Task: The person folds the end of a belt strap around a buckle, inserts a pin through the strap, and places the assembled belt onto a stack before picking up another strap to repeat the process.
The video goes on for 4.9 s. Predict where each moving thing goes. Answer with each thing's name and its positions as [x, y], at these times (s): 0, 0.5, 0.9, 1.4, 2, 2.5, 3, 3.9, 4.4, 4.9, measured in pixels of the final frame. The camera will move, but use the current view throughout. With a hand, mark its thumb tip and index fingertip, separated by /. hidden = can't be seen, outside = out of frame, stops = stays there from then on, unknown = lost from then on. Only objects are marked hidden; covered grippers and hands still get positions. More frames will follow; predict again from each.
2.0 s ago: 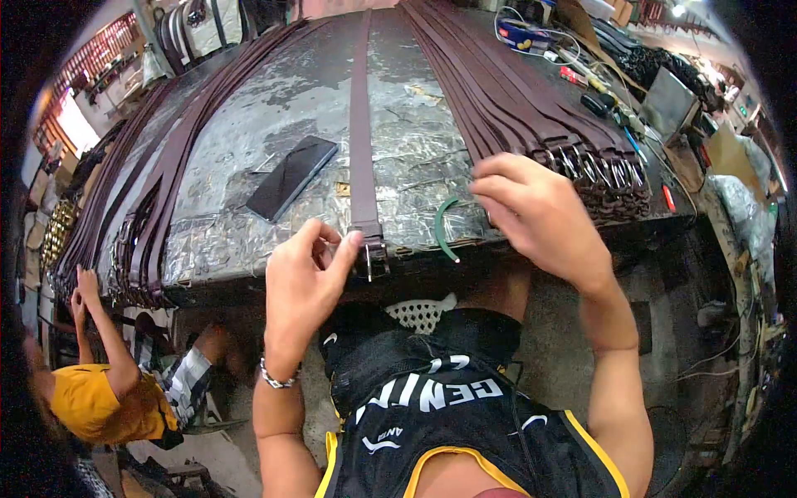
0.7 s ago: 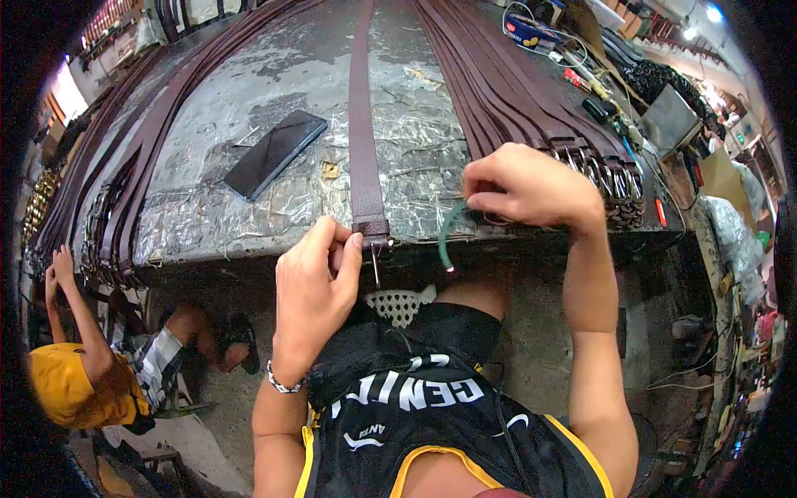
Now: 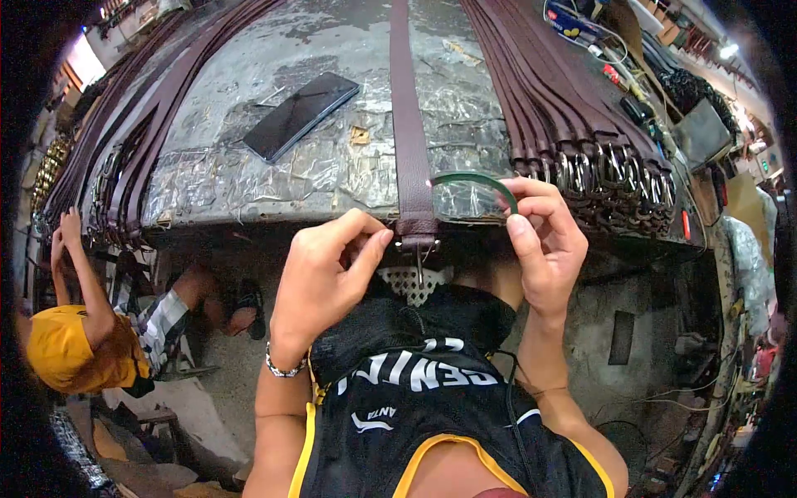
curved green incense coil piece: [479, 178] [453, 206] [450, 208] [451, 208] [447, 208] [477, 205] [472, 207] [477, 203] [472, 207] [470, 207]
left hand: [383, 236]/[373, 237] [372, 225]/[367, 224] [369, 227]/[365, 224] [365, 230]/[363, 227] [365, 227]/[362, 227] [346, 264]/[334, 254] [376, 261]/[366, 243] [381, 256]/[371, 240] [388, 250]/[378, 236] [396, 240]/[383, 236]
right hand: [511, 218]/[514, 211] [484, 237]/[492, 232] [480, 238]/[488, 232] [481, 238]/[489, 232] [479, 237]/[487, 232] [506, 236]/[512, 228] stops

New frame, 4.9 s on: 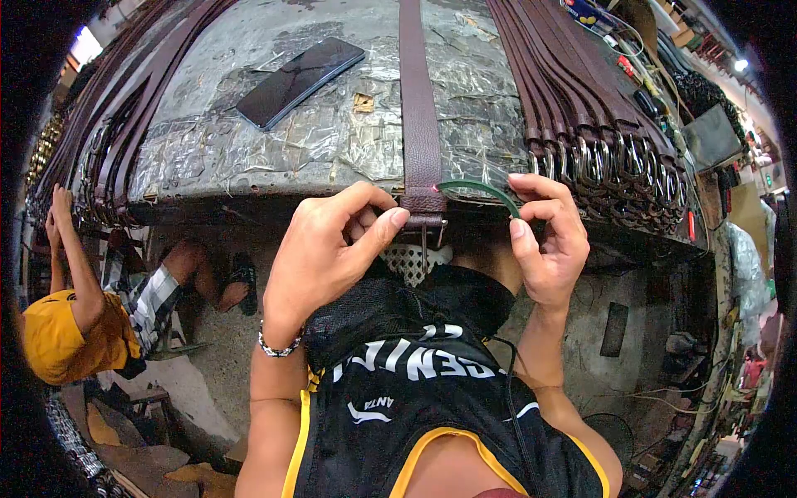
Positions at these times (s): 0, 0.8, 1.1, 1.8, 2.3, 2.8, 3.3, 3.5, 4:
curved green incense coil piece: [483, 187] [523, 235] [515, 226] [461, 210] [456, 211] [501, 209] [485, 216] stops
left hand: [400, 218]/[386, 213] [387, 196]/[380, 195] [420, 224]/[421, 195] [374, 233]/[374, 226] [377, 233]/[375, 227] [420, 255]/[407, 238] [412, 233]/[410, 225] stops
right hand: [515, 221]/[522, 214] [559, 230]/[556, 222] [556, 234]/[555, 228] [497, 233]/[504, 223] [490, 232]/[498, 222] [532, 233]/[539, 224] [519, 237]/[527, 229] [515, 236]/[523, 227] [513, 236]/[520, 226]

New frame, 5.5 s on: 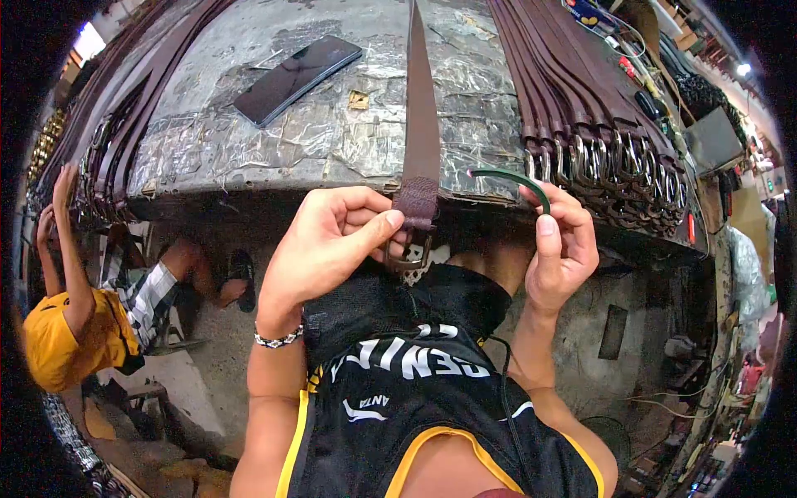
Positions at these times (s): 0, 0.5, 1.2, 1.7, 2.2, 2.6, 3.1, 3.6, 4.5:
curved green incense coil piece: [518, 178] [502, 193] [451, 215] [452, 216] [475, 137] [432, 102] [438, 90] stops
left hand: [402, 217]/[401, 219] [410, 215]/[388, 218] [375, 241]/[370, 236] [383, 245]/[374, 246] [415, 210]/[392, 219] [396, 209]/[381, 218] [418, 215]/[425, 196] [420, 225]/[432, 197] [421, 235]/[408, 228]
right hand: [542, 218]/[544, 209] [529, 230]/[533, 220] [486, 239]/[493, 229] [488, 238]/[495, 227] [512, 181]/[507, 169] [480, 142]/[468, 138] [483, 134]/[473, 131] [481, 133]/[473, 130] [476, 134]/[471, 130]

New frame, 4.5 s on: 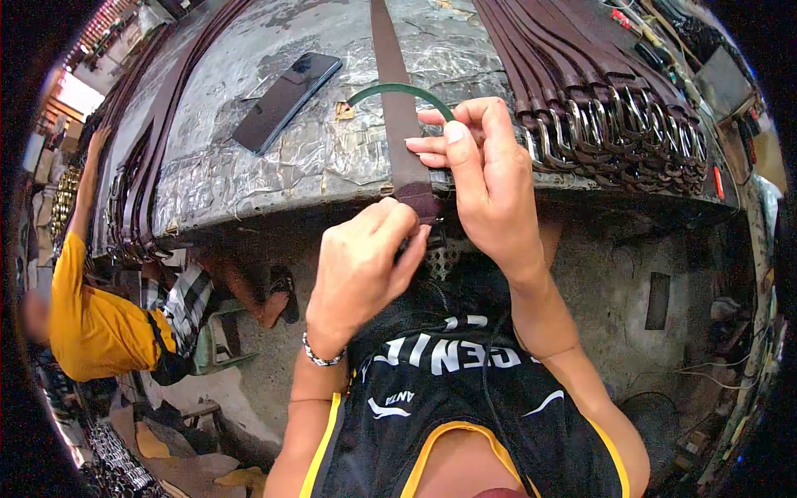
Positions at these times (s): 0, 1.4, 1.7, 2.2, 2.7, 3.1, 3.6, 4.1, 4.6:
brown leather belt with metal buckle: [401, 124] [406, 145] [406, 144] [406, 141] [405, 139] [405, 141] [402, 126] [401, 124] [402, 131]
curved green incense coil piece: [406, 88] [478, 207] [478, 208] [459, 192] [446, 190] [449, 190] [496, 157] [503, 156] [491, 168]
left hand: [423, 232]/[406, 228] [408, 240]/[407, 228] [407, 235]/[406, 228] [370, 220]/[369, 211] [366, 222]/[363, 215] [370, 228]/[367, 221] [432, 218]/[441, 207] [432, 223]/[439, 208] [415, 208]/[419, 198]
right hand: [451, 123]/[449, 120] [515, 224]/[520, 215] [516, 223]/[520, 214] [499, 217]/[504, 207] [483, 216]/[490, 206] [488, 215]/[494, 203] [530, 198]/[531, 188] [535, 197]/[533, 185] [527, 202]/[526, 193]

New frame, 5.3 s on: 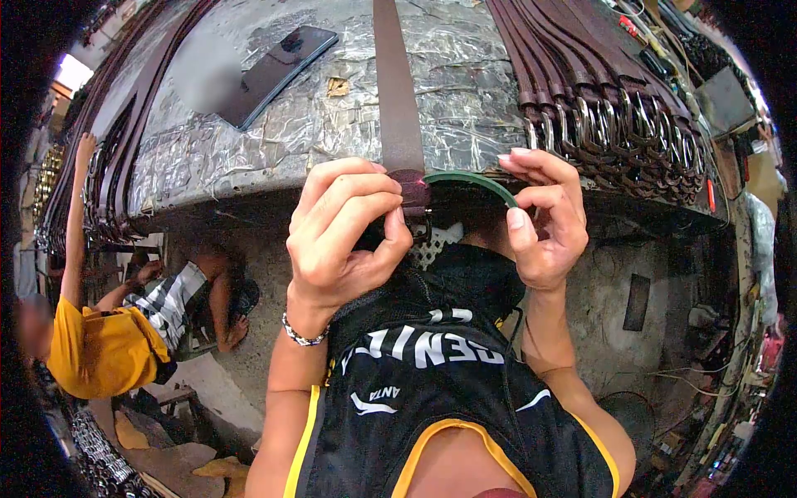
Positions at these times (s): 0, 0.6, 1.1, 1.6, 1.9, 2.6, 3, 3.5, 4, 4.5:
brown leather belt with metal buckle: [398, 117] [362, 55] [362, 55] [362, 55] [368, 57] [349, 53] [347, 29] [347, 27] [350, 31] [352, 33]
curved green incense coil piece: [477, 179] [486, 164] [527, 132] [502, 144] [496, 175] [461, 142] [450, 141] [445, 139] stops
left hand: [388, 202]/[395, 197] [301, 192]/[300, 188] [226, 226]/[224, 228] [237, 210]/[233, 217] [380, 217]/[362, 227] [322, 173]/[322, 213] stops
right hand: [511, 206]/[516, 200] [531, 197]/[528, 189] [557, 177]/[545, 150] [565, 136]/[554, 132] [563, 148]/[555, 130] [501, 116]/[502, 106] [492, 118]/[491, 105] [488, 129]/[493, 109] stops

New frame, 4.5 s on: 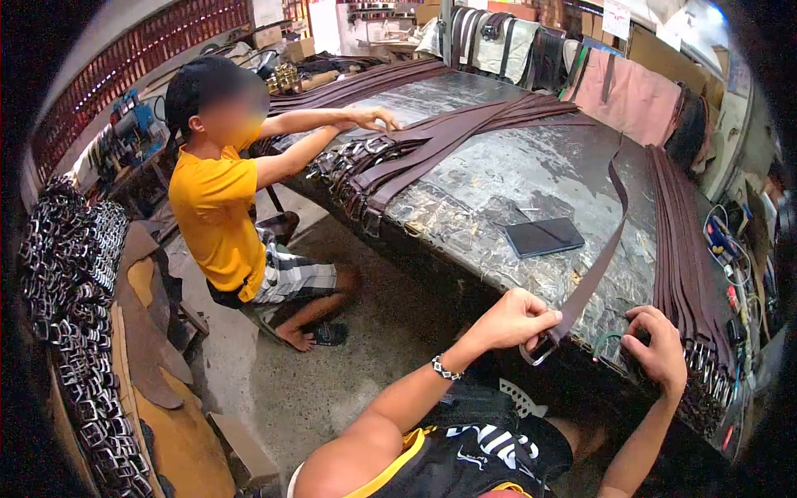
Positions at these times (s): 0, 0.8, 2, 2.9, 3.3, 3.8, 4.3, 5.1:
brown leather belt with metal buckle: [605, 258] [603, 264] [600, 272] [611, 262] [616, 260] [643, 243] [651, 290] [720, 309]
curved green incense coil piece: [606, 336] hidden [601, 336] hidden hidden [590, 335] stops
left hand: [560, 315]/[542, 338] [558, 317]/[546, 337] [557, 315]/[542, 336] [555, 309]/[549, 308] [553, 298]/[554, 298] [622, 242]/[629, 280] [706, 165]/[709, 172] unknown

